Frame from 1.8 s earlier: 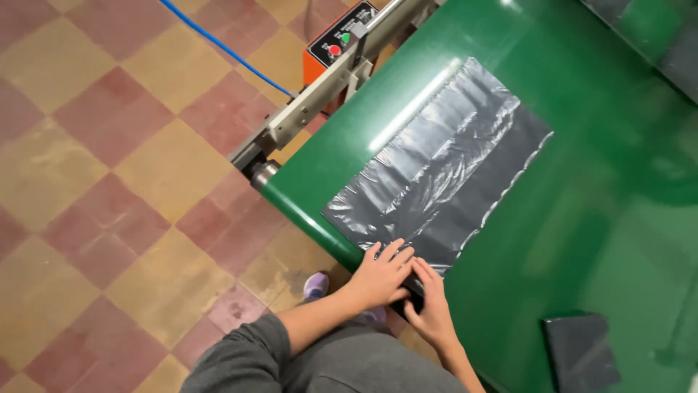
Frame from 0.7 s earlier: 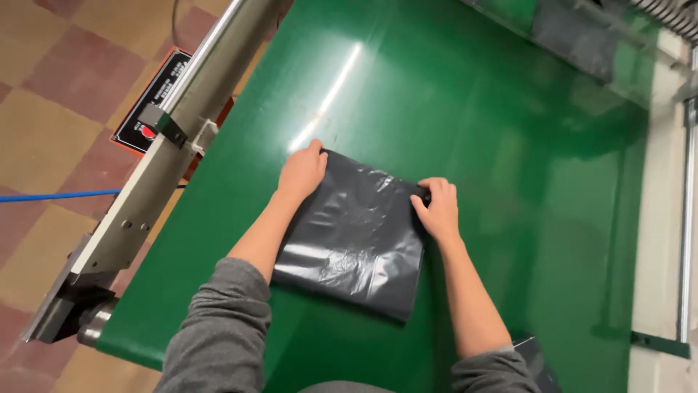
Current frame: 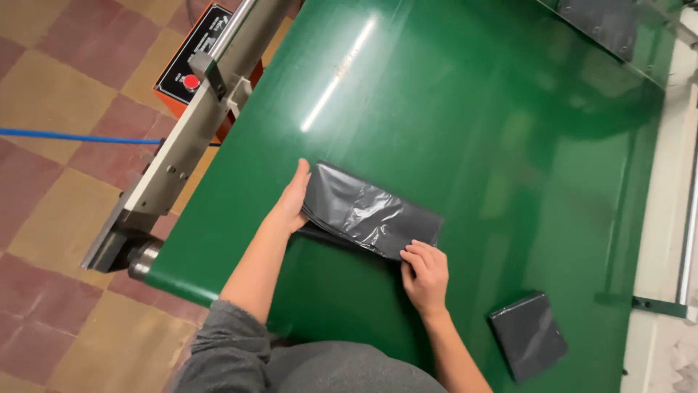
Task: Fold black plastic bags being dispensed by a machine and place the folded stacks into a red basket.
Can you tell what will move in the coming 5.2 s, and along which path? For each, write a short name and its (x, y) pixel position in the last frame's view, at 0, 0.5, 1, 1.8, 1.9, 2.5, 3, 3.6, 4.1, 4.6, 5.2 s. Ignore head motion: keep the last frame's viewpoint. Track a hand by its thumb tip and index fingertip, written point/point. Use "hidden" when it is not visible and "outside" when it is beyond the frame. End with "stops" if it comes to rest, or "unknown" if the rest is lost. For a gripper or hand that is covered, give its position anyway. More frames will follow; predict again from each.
black plastic bag stack: (371, 213) (381, 237) (424, 283) (446, 300) (493, 314) (607, 327) outside outside outside outside outside
left hand: (310, 160)/(334, 175) (325, 254)/(325, 248) (405, 247)/(394, 269) (446, 284)/(437, 273) (481, 301)/(474, 289) (594, 300)/(580, 282) (642, 356)/(645, 337) outside outside outside outside
right hand: (408, 256)/(406, 252) (401, 279)/(400, 259) (413, 322)/(408, 314) (450, 305)/(448, 300) (497, 321)/(508, 316) (608, 334)/(642, 337) outside outside outside outside outside

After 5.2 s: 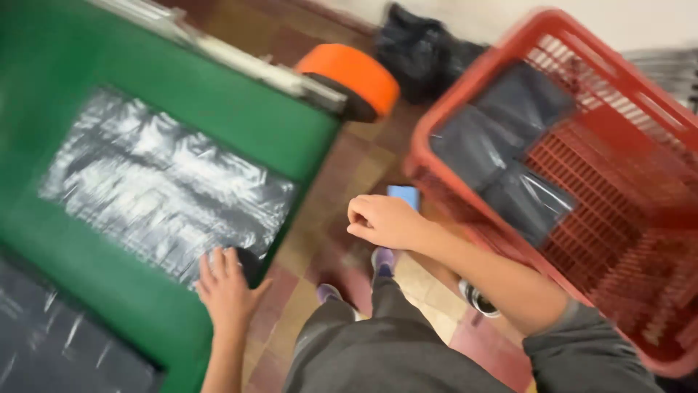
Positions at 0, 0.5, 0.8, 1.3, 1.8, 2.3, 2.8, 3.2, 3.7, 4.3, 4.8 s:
black plastic bag stack: (166, 191) (230, 155) (248, 187) (207, 181) (206, 181) (196, 185) (172, 202) (181, 188) (181, 201) (199, 210) (143, 249)
left hand: (272, 276)/(234, 246) (260, 275)/(251, 258) (254, 314)/(246, 307) (76, 202)/(82, 202) (84, 182)/(82, 187) (80, 182)/(71, 185) (89, 231)/(134, 195) (151, 214)/(123, 205) (189, 245)/(141, 225) (163, 215)/(180, 233) (122, 339)/(93, 342)
right hand: (355, 226)/(362, 217) (310, 171)/(334, 148) (342, 194)/(351, 175) (187, 71)/(211, 111) (149, 119)/(132, 94) (154, 133)/(132, 110) (152, 161)/(140, 156) (189, 206)/(176, 187) (198, 175)/(188, 134) (249, 221)/(243, 221) (220, 265)/(223, 268)

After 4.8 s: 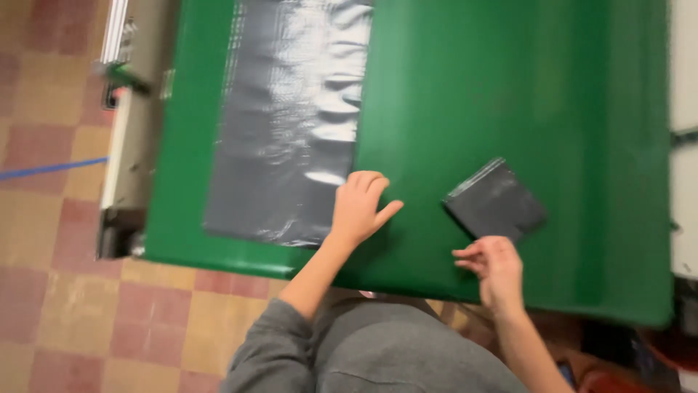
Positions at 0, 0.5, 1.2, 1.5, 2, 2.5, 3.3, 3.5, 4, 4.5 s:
black plastic bag stack: (289, 120) (343, 130) (354, 159) (353, 167) (353, 156) (352, 166) (347, 158) (348, 179) (370, 193) (449, 200)
left hand: (398, 208)/(383, 185) (347, 277)/(337, 235) (280, 102)/(277, 99) (294, 73)/(287, 70) (319, 118)/(323, 117) (283, 127)/(282, 119) (294, 197)/(294, 184) (321, 215)/(317, 212) (351, 176)/(338, 178) (442, 187)/(429, 185)
right hand: (486, 243)/(477, 243) (372, 232)/(386, 220) (456, 128)/(429, 154) (408, 90)/(421, 84) (386, 96)/(388, 83) (379, 186)/(379, 176) (334, 193)/(338, 163) (333, 231)/(328, 216) (396, 209)/(395, 219) (485, 208)/(505, 207)

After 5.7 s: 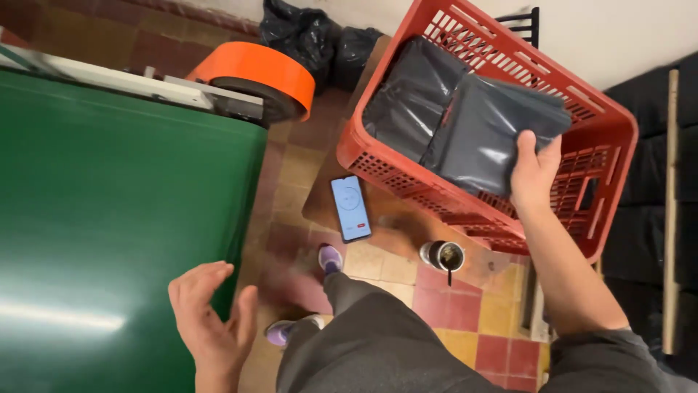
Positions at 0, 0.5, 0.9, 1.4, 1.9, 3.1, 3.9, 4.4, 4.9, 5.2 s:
black plastic bag stack: (496, 136) (462, 159) (462, 159) hidden hidden hidden hidden hidden hidden hidden
black plastic bag stack: hidden (41, 267) (41, 267) (68, 272) (91, 372) (88, 368) (143, 315) (148, 323) (173, 308) (161, 327)
left hand: (251, 281)/(221, 271) (232, 316)/(207, 313) (221, 325)/(179, 324) (199, 352)/(189, 347) outside (100, 384)/(78, 366) (153, 325)/(97, 334) (199, 386)/(187, 384) (150, 340)/(155, 350) (123, 376)/outside
right hand: (517, 133)/(528, 117) (492, 133)/(517, 134) (257, 278)/(209, 258) (246, 242)/(213, 239) (169, 268)/(166, 263) (24, 324)/(1, 331) (116, 374)/(70, 353) (193, 369)/(142, 368) (196, 289)/(192, 293) (191, 274)/(193, 270)

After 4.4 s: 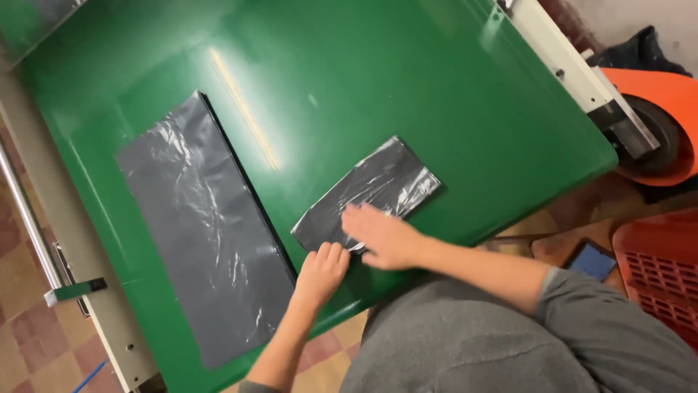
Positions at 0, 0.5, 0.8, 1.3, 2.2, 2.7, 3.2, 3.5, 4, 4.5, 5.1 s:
black plastic bag stack: (368, 196) (381, 202) (380, 210) (380, 210) (380, 210) (380, 210) (380, 210) (380, 210) (380, 210) (380, 210) hidden
black plastic bag stack: (205, 231) (205, 231) (205, 231) (187, 251) (246, 238) (242, 208) (210, 242) (209, 251) (236, 258) (301, 225) (365, 173)
left hand: (344, 265)/(339, 255) (347, 205)/(340, 214) (335, 214)/(315, 210) (298, 338)/(256, 317) (151, 244)/(154, 245) (155, 193)/(154, 199) (131, 226)/(176, 210) (128, 267)/(144, 247) (234, 303)/(233, 299) (265, 223)/(266, 235) (323, 177)/(316, 174)
right hand: (369, 255)/(349, 221) (409, 206)/(399, 205) (428, 195)/(426, 193) (299, 330)/(278, 300) (300, 176)/(298, 171) (248, 149)/(248, 130) (216, 205)/(205, 205) (258, 270)/(242, 270) (251, 300)/(226, 291) (331, 229)/(323, 227) (397, 158)/(411, 138)

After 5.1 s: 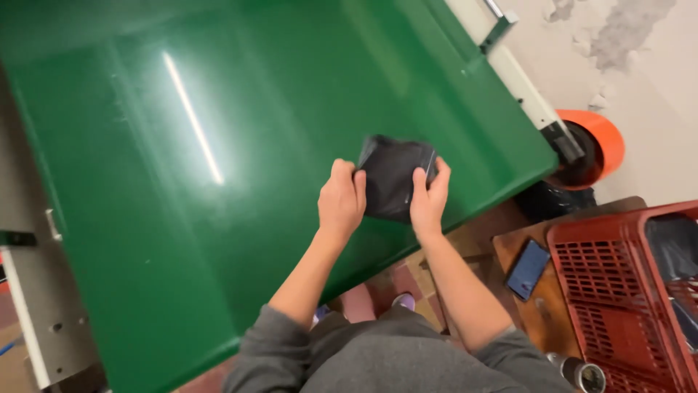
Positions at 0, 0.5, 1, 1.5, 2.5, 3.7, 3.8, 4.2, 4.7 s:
black plastic bag stack: (393, 178) (394, 164) (394, 182) outside (654, 340) hidden hidden hidden hidden
black plastic bag stack: hidden hidden hidden hidden (536, 177) (392, 157) (383, 145) (354, 119) (353, 102)
left hand: (366, 174)/(358, 171) (375, 151)/(363, 155) (375, 167)/(361, 156) outside (668, 359)/outside (392, 260)/(388, 252) (360, 207)/(357, 205) (292, 79)/(280, 76) (310, 85)/(293, 76)
right hand: (420, 170)/(430, 156) (416, 153)/(432, 137) (412, 174)/(436, 141) outside (667, 357)/(648, 364) (502, 233)/(493, 221) (488, 182)/(482, 171) (379, 67)/(385, 61) (364, 70)/(367, 51)

